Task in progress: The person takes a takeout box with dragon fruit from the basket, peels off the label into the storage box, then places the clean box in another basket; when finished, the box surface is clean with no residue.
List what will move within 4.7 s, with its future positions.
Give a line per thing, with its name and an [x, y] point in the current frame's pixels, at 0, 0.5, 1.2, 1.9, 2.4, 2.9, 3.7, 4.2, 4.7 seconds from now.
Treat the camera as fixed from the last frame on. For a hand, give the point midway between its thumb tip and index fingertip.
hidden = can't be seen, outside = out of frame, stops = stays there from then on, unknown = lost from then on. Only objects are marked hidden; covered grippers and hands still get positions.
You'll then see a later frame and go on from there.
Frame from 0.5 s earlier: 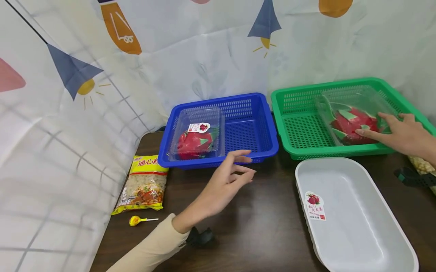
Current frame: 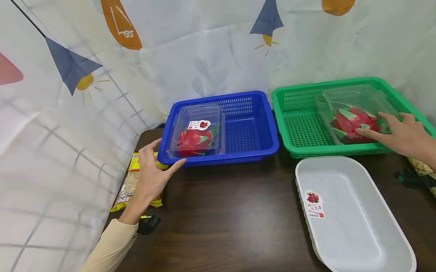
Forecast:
white dragon fruit label sticker: [200, 125] [200, 125] [200, 125] [200, 125] [197, 122] [191, 119] stops
right hand: [372, 118] [326, 116] [230, 135] [216, 136] [215, 133] [210, 125] [208, 120] [203, 119] [202, 119]

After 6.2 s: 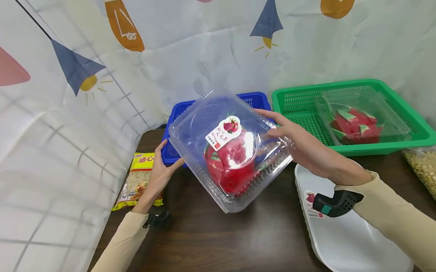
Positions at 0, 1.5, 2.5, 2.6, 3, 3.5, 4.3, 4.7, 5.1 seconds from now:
clear plastic box with dragon fruit: [230, 150] [259, 207] [257, 214] [253, 210] [248, 203] [245, 198] [244, 193] [246, 190] [247, 190]
white dragon fruit label sticker: [224, 132] [257, 195] [247, 198] [243, 194] [239, 191] [241, 187] [242, 182] stops
left hand: [165, 149] [208, 174] [205, 177] [201, 177] [195, 180] [198, 179] [200, 175] stops
right hand: [255, 121] [277, 171] [279, 163] [282, 160] [279, 169] [272, 173] [270, 171] [270, 167] [270, 165]

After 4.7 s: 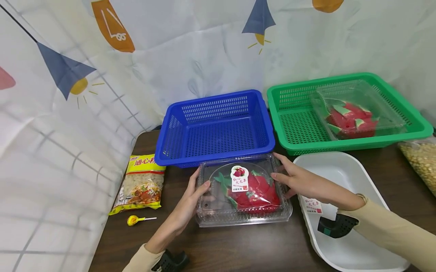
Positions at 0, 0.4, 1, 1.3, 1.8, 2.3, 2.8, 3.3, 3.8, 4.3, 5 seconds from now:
left hand: [197, 175] [198, 175] [197, 175] [193, 175] [210, 185] [221, 187] stops
right hand: [267, 165] [267, 163] [266, 164] [267, 165] [267, 165] [256, 178] [231, 176] [227, 177] [226, 175] [226, 172] [229, 190]

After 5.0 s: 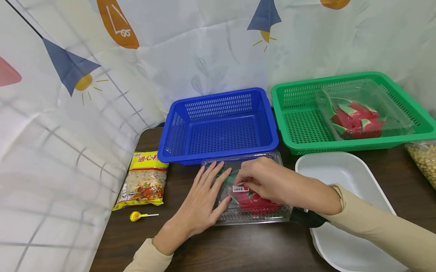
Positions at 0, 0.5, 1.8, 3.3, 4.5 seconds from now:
white dragon fruit label sticker: [240, 186] [253, 210] [339, 191] [338, 191] hidden
right hand: [231, 189] [246, 208] [334, 189] [328, 191] [280, 176]

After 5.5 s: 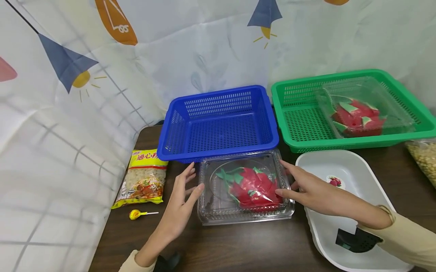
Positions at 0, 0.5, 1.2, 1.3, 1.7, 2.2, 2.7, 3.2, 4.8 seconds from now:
clear plastic box with dragon fruit: [245, 187] [246, 187] [245, 191] [245, 193] [252, 190] [251, 176] [258, 180] [275, 206] [338, 127]
left hand: [193, 175] [196, 178] [195, 179] [195, 179] [195, 173] [192, 163] [200, 158] [222, 162] [238, 155]
right hand: [272, 176] [272, 172] [274, 177] [277, 178] [293, 172] [302, 151] [299, 128] [283, 155] [369, 106]

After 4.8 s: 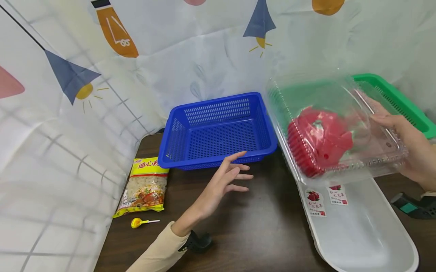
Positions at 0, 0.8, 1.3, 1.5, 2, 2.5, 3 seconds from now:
clear plastic box with dragon fruit: [334, 130] [344, 103] [350, 96] [352, 92] [335, 97] [324, 107] [318, 110]
left hand: [237, 160] [291, 148] [290, 133] stops
right hand: [362, 109] [380, 96] [389, 87] [389, 83] [365, 78] [342, 82] [335, 88]

